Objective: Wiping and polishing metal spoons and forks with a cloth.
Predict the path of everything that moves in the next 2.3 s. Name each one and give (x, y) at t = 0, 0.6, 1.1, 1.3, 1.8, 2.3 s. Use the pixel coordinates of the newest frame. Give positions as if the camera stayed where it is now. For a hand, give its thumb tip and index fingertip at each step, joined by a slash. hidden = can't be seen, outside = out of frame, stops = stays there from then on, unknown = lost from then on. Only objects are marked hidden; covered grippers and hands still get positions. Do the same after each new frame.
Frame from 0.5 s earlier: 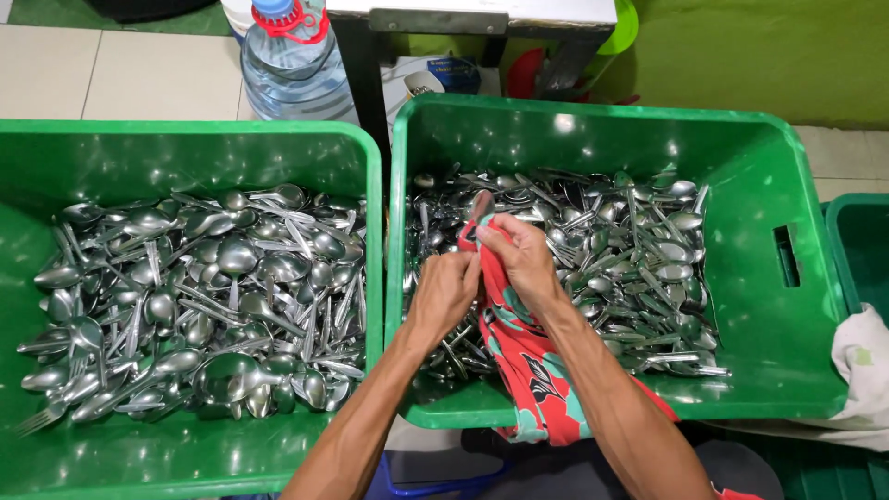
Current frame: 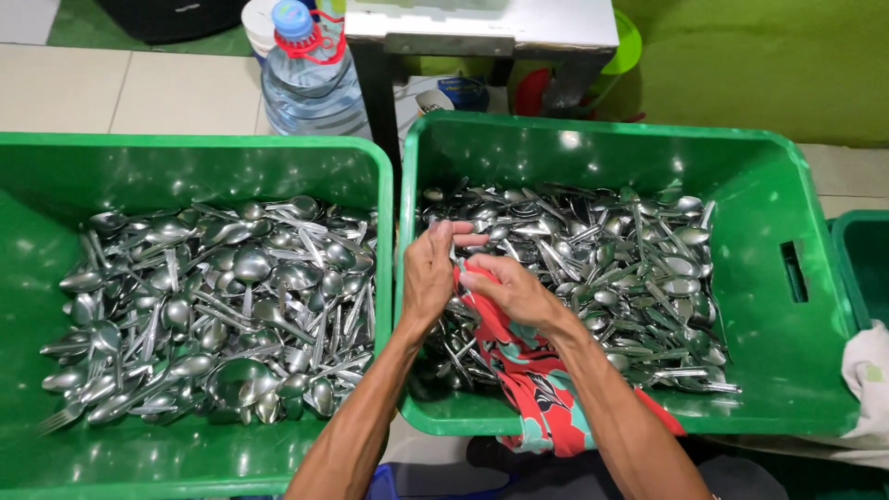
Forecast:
red floral cloth: (528, 372) (539, 372) (544, 369) (546, 351) (540, 342) (544, 326)
metal spoon: (447, 250) (441, 223) (490, 246) (482, 238) (462, 237) (462, 227)
left hand: (442, 222)/(474, 229) (443, 226)/(470, 234) (476, 254)/(495, 266) (472, 250)/(489, 251) (471, 247)/(478, 260) (470, 245)/(479, 255)
right hand: (466, 275)/(465, 288) (477, 276)/(473, 286) (513, 224)/(509, 217) (548, 215)/(554, 211) (525, 231)/(519, 259) (595, 211)/(593, 271)

